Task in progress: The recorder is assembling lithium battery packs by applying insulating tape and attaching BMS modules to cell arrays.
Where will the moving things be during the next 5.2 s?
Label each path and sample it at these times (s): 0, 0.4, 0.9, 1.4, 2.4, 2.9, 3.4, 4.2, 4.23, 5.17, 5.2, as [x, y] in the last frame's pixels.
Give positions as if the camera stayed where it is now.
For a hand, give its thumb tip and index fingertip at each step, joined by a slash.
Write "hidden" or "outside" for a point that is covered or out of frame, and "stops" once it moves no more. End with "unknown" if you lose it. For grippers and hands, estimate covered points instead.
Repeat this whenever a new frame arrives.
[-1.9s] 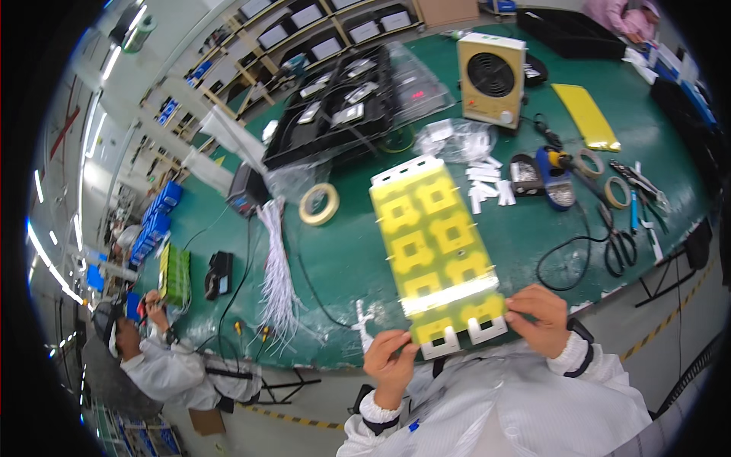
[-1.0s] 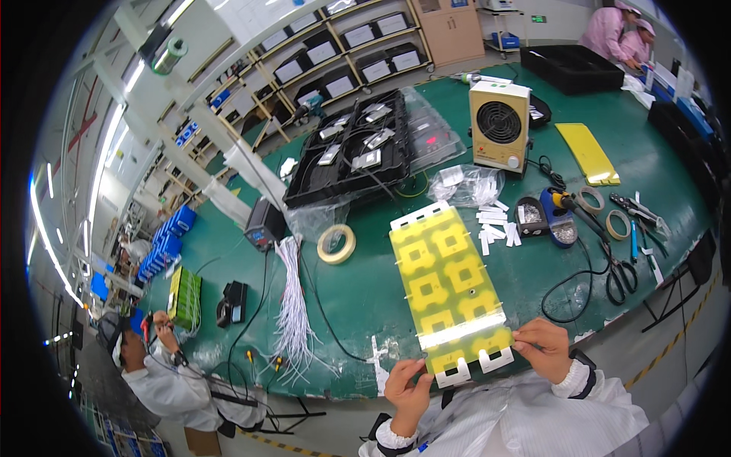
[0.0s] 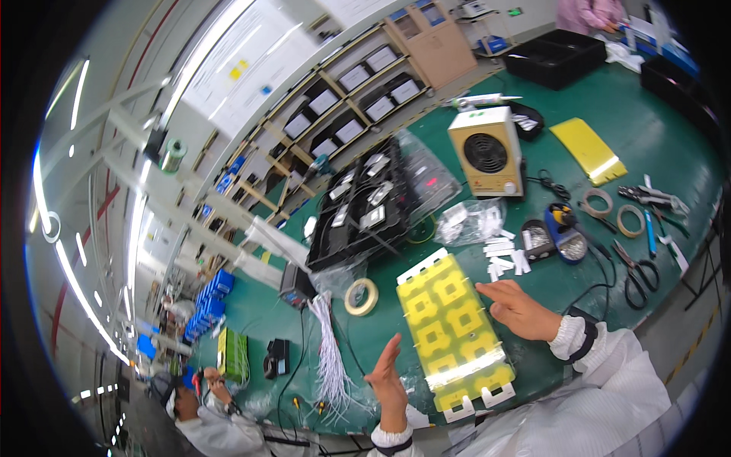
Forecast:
left hand: [361, 374]/[387, 340] [379, 364]/[408, 324] [397, 364]/[405, 321] [370, 361]/[392, 332] [464, 423]/[440, 374] [474, 418]/[452, 371] [449, 416]/[446, 388] [444, 429]/[424, 405] [452, 431]/[434, 410] [548, 401]/[558, 379] [548, 401]/[558, 379]
right hand: [490, 312]/[478, 288] [492, 304]/[482, 283] [486, 306]/[482, 281] [492, 304]/[485, 288] [559, 345]/[557, 309] [555, 345]/[556, 310] [528, 367]/[513, 339] [613, 360]/[615, 353] [610, 364]/[612, 357] [581, 374]/[578, 381] [582, 374]/[579, 381]

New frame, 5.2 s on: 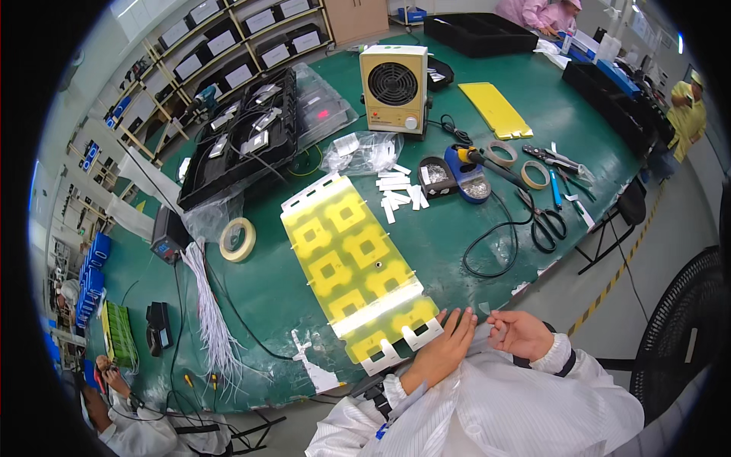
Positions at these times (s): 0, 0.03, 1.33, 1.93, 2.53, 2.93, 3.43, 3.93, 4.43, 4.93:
clear tape strip: [484, 315] [485, 315] [520, 322] [510, 333] [519, 337] [559, 310] [510, 340] [375, 299] [324, 192] [341, 196]
left hand: [464, 341]/[471, 318] [464, 342]/[471, 318] [506, 335]/[519, 320] [495, 340]/[505, 331] [507, 362]/[515, 319] [484, 353]/[491, 328] [426, 382]/[417, 383] [288, 346]/[278, 341] [260, 247]/[250, 234] [294, 227]/[291, 237]
right hand: [495, 312]/[493, 318] [496, 312]/[494, 318] [533, 366]/[508, 329] [559, 313]/[547, 296] [532, 341]/[532, 340] [612, 279]/[623, 262] [585, 323]/[595, 289] [498, 230]/[521, 177] [424, 131]/[423, 119] [398, 149]/[408, 142]

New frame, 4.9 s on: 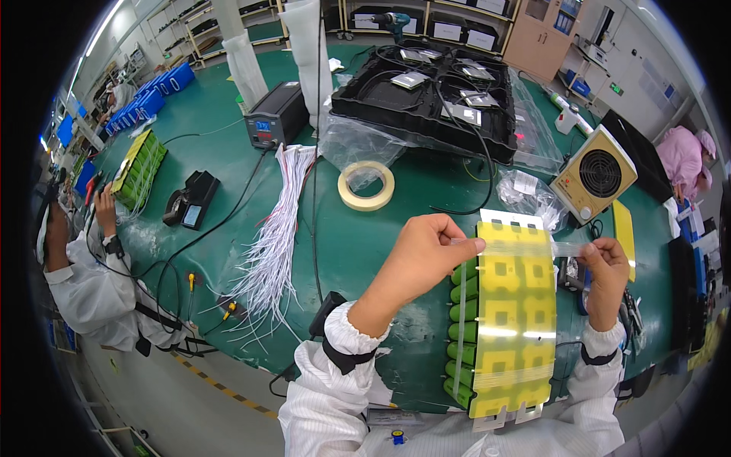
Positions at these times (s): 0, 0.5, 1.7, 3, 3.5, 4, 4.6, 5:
clear tape strip: [530, 249] [511, 257] [511, 258] [511, 257] [506, 257] stops
left hand: [478, 247]/[461, 249] [471, 250]/[452, 253] [463, 243]/[450, 253] [458, 241]/[445, 251] [457, 248]/[439, 248] [451, 250]/[429, 250] stops
right hand: [589, 246]/[594, 244] [564, 255]/[571, 254] [570, 262]/[571, 263] [568, 260]/[568, 260] [558, 261]/[562, 260] [553, 260]/[558, 260] stops

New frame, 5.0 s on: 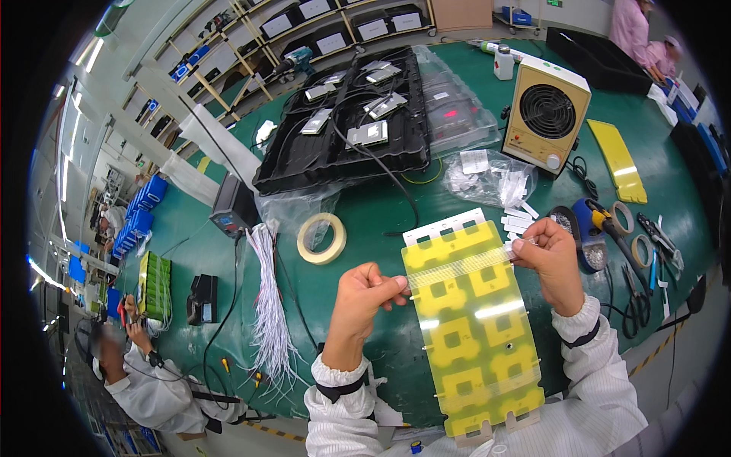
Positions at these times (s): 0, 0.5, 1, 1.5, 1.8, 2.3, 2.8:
clear tape strip: [458, 267] [452, 268] [449, 267] [437, 267] [421, 261] [416, 256] [413, 258]
left hand: [401, 280]/[378, 287] [393, 281]/[374, 290] [394, 281]/[375, 291] [387, 284]/[375, 295] [372, 274]/[382, 278] [380, 279]/[389, 274] [379, 283]/[384, 275]
right hand: [516, 241]/[525, 237] [508, 245]/[516, 240] [502, 251]/[514, 244] [495, 248]/[500, 243] [485, 247]/[485, 238] [477, 250]/[485, 244] [473, 250]/[476, 244]

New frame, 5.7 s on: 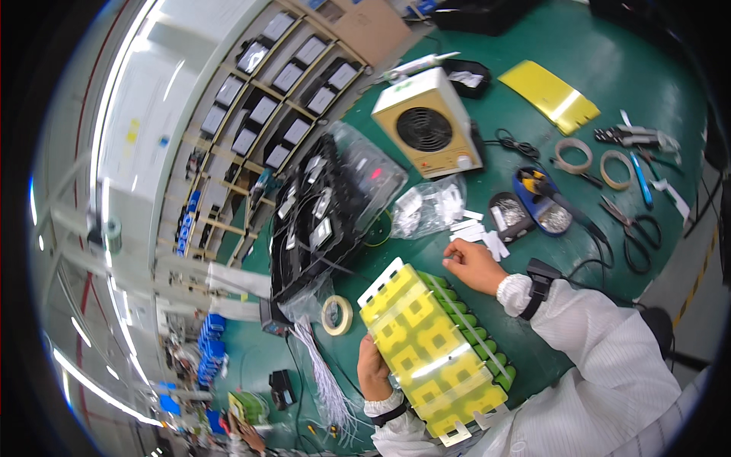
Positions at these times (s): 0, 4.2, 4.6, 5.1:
clear tape strip: [396, 299] [419, 280] [422, 284] [442, 284]
left hand: [383, 331]/[393, 324] [414, 305]/[414, 300] [409, 303]/[409, 297] [410, 321]/[408, 315]

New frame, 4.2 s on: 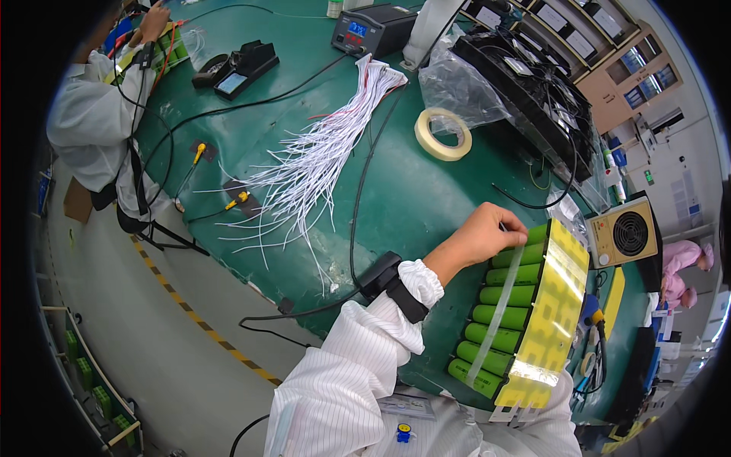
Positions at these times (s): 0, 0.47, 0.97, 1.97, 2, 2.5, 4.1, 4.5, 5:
clear tape strip: [567, 258] [564, 263] [517, 257] [546, 269] [551, 272] [507, 225] hidden hidden hidden
left hand: [521, 249]/[520, 244] [533, 247]/[531, 242] [494, 246]/[497, 239] [586, 338]/[588, 300] [600, 345]/[597, 311] unknown

